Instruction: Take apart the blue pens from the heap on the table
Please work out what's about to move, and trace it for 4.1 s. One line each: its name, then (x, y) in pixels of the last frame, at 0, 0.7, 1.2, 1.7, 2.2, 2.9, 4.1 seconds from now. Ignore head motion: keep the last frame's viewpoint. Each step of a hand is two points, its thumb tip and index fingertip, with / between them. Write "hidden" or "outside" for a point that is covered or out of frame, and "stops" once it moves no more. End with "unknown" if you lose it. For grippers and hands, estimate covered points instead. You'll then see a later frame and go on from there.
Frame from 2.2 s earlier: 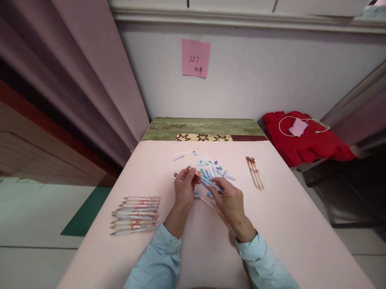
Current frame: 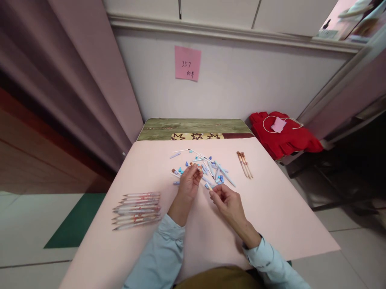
cream pen lower barrel with refill: (210, 187) (212, 179) (209, 173) (207, 170) (208, 170) stops
left hand: (198, 165)/(196, 166) (206, 168)/(204, 169) (200, 166)/(197, 167) (201, 166)/(197, 166) (202, 167)/(198, 165) (202, 167)/(197, 165) (204, 166)/(204, 168)
right hand: (211, 192)/(213, 195) (213, 180)/(213, 183) (208, 175)/(207, 170) (211, 172)/(209, 175) (213, 173)/(212, 180) (209, 175)/(211, 173) (216, 170)/(208, 180)

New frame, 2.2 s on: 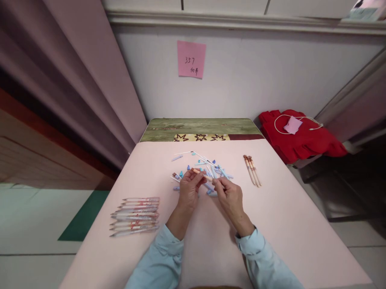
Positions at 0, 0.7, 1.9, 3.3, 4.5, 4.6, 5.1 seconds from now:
left hand: (204, 173)/(199, 171) (204, 174)/(198, 170) (205, 173)/(206, 174) (206, 173)/(207, 176) (191, 168)/(191, 164) stops
right hand: (215, 180)/(214, 188) (212, 182)/(214, 180) (219, 178)/(210, 187) (209, 183)/(206, 184) (213, 183)/(210, 181) stops

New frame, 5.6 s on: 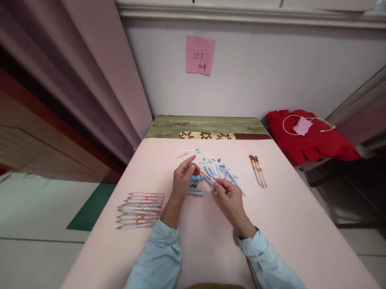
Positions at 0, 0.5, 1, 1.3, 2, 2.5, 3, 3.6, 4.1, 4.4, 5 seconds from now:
brown patterned pen upper barrel: (203, 173) (200, 172) (201, 174) (200, 176) (201, 177) (198, 178) (256, 159) (264, 163) stops
cream pen lower barrel with refill: (212, 181) (205, 185) (207, 187) (206, 189) (207, 190) (204, 191) (259, 171) (271, 177) stops
small brown pen topper: hidden (196, 165) (198, 167) (196, 167) (198, 169) (195, 169) (256, 149) (262, 155) stops
light blue pen barrel: (236, 184) (236, 184) (236, 184) (236, 184) (236, 184) (236, 184) (236, 184) (236, 184) (236, 184) (236, 184) (226, 184)
left hand: (195, 166)/(196, 158) (194, 164)/(196, 163) (196, 166)/(197, 166) (194, 164)/(195, 165) (198, 166)/(197, 169) (191, 163)/(194, 165) (182, 159)/(191, 162) (190, 172)/(191, 173) (192, 202)/(193, 204) (193, 202)/(192, 200) (196, 194)/(197, 182)
right hand: (215, 183)/(212, 181) (206, 190)/(206, 191) (207, 189)/(206, 191) (205, 190)/(204, 190) (207, 189)/(204, 188) (204, 191)/(201, 190) (255, 174)/(253, 172) (269, 171)/(268, 173) (272, 169)/(271, 170) (252, 181)/(250, 182) (234, 194)/(234, 193)

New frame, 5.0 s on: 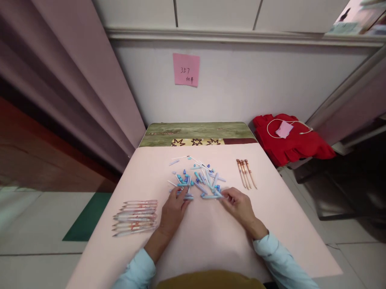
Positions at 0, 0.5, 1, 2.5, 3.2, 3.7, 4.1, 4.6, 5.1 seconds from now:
light blue pen barrel: (213, 189) (210, 183) (209, 192) (189, 207) (190, 208) (196, 205) (200, 208) (203, 207) (203, 211)
white pen refill: hidden hidden hidden hidden hidden (214, 171) (214, 172) (214, 174) (213, 183)
white pen refill: hidden hidden hidden hidden hidden (222, 164) (223, 165) (222, 167) (220, 174)
left hand: (187, 200)/(188, 189) (188, 189)/(192, 183) (201, 186)/(205, 185) (192, 204)/(194, 195) (193, 204)/(195, 198) (198, 202)/(201, 198) (203, 204)/(206, 200) (207, 205)/(210, 201) (208, 209)/(210, 206)
right hand: (221, 198)/(222, 196) (217, 189)/(215, 186) (211, 190)/(206, 193) (206, 172)/(207, 171) (204, 171)/(205, 170) (217, 165)/(219, 160) (218, 166)/(220, 158) (216, 169)/(217, 159) (215, 178)/(216, 167)

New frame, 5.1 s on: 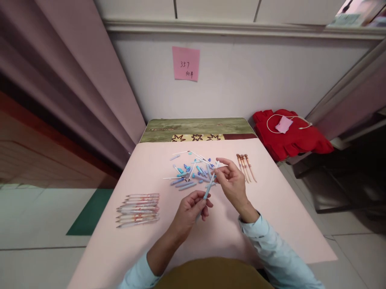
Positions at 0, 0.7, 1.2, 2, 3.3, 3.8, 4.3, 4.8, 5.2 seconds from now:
light blue pen barrel: (204, 201) (206, 206) (204, 205) (204, 203) (191, 199) (191, 196) (192, 199) (195, 187) (197, 189)
left hand: (209, 199)/(210, 197) (209, 202)/(212, 203) (208, 199)/(212, 199) (207, 197)/(211, 197) (190, 192)/(196, 190) (192, 192)/(194, 195) (194, 193)/(195, 195) (198, 191)/(200, 185) (200, 193)/(203, 185)
right hand: (215, 170)/(217, 160) (217, 175)/(219, 168) (215, 179)/(215, 172) (217, 181)/(211, 176) (207, 175)/(205, 175) (200, 163)/(199, 164) (202, 170)/(203, 171) (210, 180)/(208, 178) (207, 184)/(207, 182)

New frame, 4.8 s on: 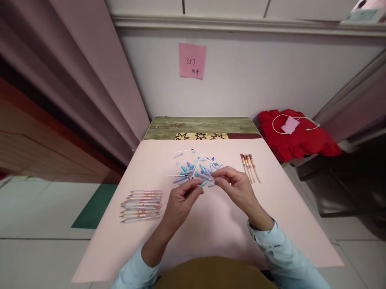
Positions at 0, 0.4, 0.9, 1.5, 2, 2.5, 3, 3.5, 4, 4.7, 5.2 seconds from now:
light blue pen barrel: (199, 185) (201, 187) (201, 192) (193, 201) (192, 200) (193, 202) (193, 204) (200, 199) (210, 183) stops
light blue pen upper barrel: hidden hidden hidden hidden hidden (201, 162) (220, 172) (224, 173) (223, 172) (227, 171) (218, 178)
left hand: (202, 189)/(204, 183) (204, 192)/(207, 184) (203, 194)/(205, 190) (193, 191)/(196, 192) (191, 191)/(196, 189) (193, 192)/(197, 191) (192, 192)/(197, 191) (204, 189)/(205, 178) (218, 178)/(216, 174) stops
right hand: (215, 178)/(213, 176) (212, 182)/(212, 181) (230, 174)/(228, 173) (217, 192)/(216, 191) (217, 191)/(216, 191) (203, 166)/(203, 166) (221, 164)/(220, 166) (226, 176)/(226, 173) (225, 173)/(224, 170) (227, 173)/(229, 168) (218, 181)/(217, 177)

